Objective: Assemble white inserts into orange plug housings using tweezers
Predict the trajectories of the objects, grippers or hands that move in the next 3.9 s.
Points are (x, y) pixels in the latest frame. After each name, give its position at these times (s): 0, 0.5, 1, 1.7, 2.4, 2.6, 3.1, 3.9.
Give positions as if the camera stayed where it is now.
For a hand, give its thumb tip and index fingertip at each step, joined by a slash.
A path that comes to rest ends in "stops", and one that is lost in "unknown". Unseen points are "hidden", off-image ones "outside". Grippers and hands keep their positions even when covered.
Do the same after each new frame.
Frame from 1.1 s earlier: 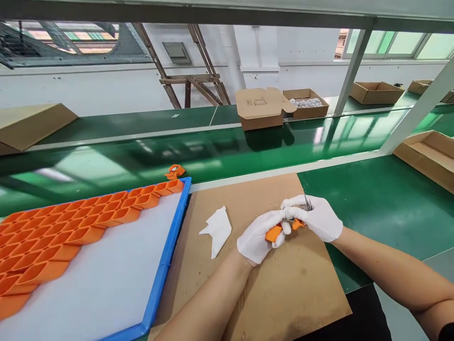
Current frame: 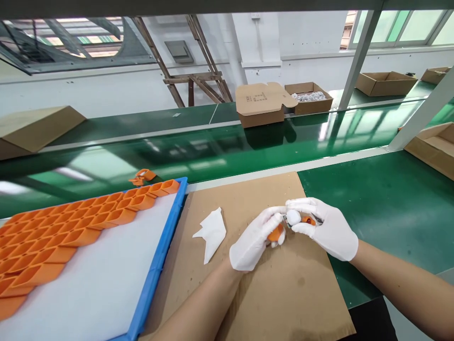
orange plug housing: (275, 232) (271, 218) (272, 216) (276, 223) (280, 229) (280, 230) (282, 231) (281, 227)
orange plug cap with white insert: (299, 218) (302, 209) (302, 211) (304, 212) (295, 225) stops
metal tweezers: (316, 220) (319, 215) (323, 216) (328, 218) (323, 251) (321, 253) (313, 254) (316, 207)
left hand: (281, 213)/(289, 220) (278, 220)/(274, 197) (279, 221)/(278, 200) (278, 223)/(277, 212) (280, 227)/(284, 217) (279, 227)/(286, 219) (283, 229)/(287, 217) (290, 231)/(286, 213)
right hand: (295, 226)/(288, 218) (299, 212)/(293, 203) (300, 216)/(294, 205) (303, 216)/(298, 205) (297, 225)/(297, 242) (296, 231)/(294, 242) (294, 222)/(302, 241) (291, 216)/(285, 218)

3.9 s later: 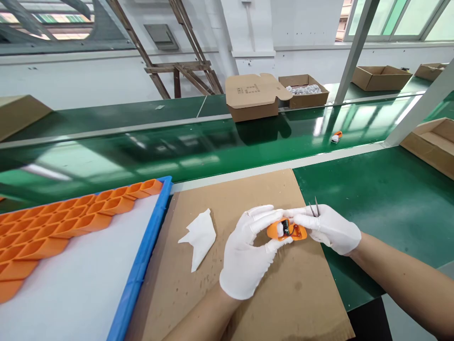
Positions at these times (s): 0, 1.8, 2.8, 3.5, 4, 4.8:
orange plug housing: (277, 230) (283, 226) (280, 223) (282, 228) (283, 230) (267, 204)
orange plug cap with white insert: (294, 230) hidden (291, 233) (293, 237) (295, 237) (274, 209)
metal tweezers: (314, 207) hidden (293, 218) (293, 221) (293, 222) (310, 203)
left hand: (287, 234)/(282, 215) (285, 232)/(285, 219) (283, 233)/(285, 216) (283, 237)/(288, 223) (286, 237)/(289, 222) (277, 215)/(273, 204)

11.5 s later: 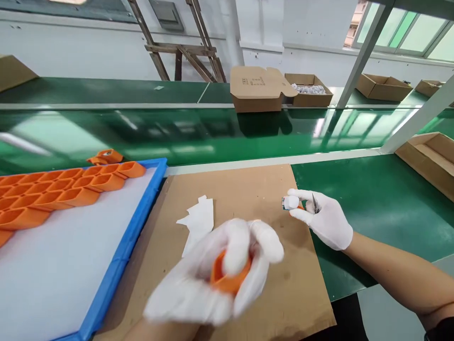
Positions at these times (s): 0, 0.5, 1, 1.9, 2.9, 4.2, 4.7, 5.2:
orange plug housing: (230, 272) (231, 259) (232, 248) (267, 215) (261, 205) (273, 222) (274, 225) (275, 218)
orange plug cap with white insert: (293, 203) (289, 208) (291, 207) (297, 205) (297, 208) hidden (288, 223) (292, 214)
metal tweezers: (314, 204) (310, 208) (312, 211) (317, 211) (323, 224) hidden (307, 252) (307, 244)

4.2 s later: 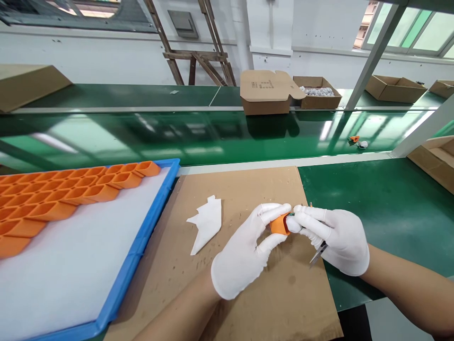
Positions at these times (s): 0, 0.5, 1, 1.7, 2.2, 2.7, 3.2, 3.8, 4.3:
orange plug housing: (280, 224) (281, 228) (281, 221) (293, 242) (284, 240) (289, 219) (281, 226) (282, 250) (279, 262)
orange plug cap with white insert: hidden (294, 226) (299, 217) (309, 236) (302, 237) (305, 224) (299, 228) (295, 270) (288, 285)
metal tweezers: hidden (314, 256) (314, 248) (326, 220) (304, 228) (322, 205) (322, 217) (320, 214) (292, 242)
left hand: (279, 230)/(290, 209) (283, 233)/(294, 212) (286, 227)/(290, 206) (295, 249)/(308, 227) (304, 250)/(295, 210) (289, 226)/(289, 207) (290, 234)/(290, 211) (291, 287)/(301, 264) (273, 314)/(290, 286)

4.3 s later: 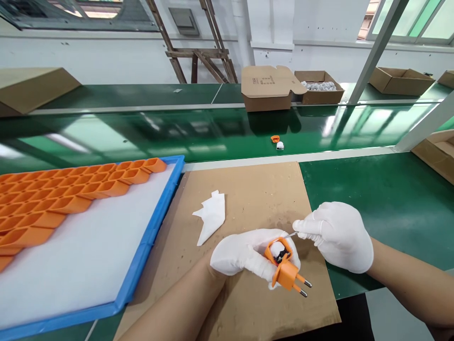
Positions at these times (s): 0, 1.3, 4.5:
orange plug housing: (278, 251) (285, 249) (250, 154)
orange plug cap with white insert: (287, 272) (299, 266) (254, 154)
left hand: (272, 296)/(289, 273) (292, 286)/(290, 264) (300, 214)/(293, 217)
right hand: (305, 224)/(295, 231) (318, 234)/(303, 236) unknown

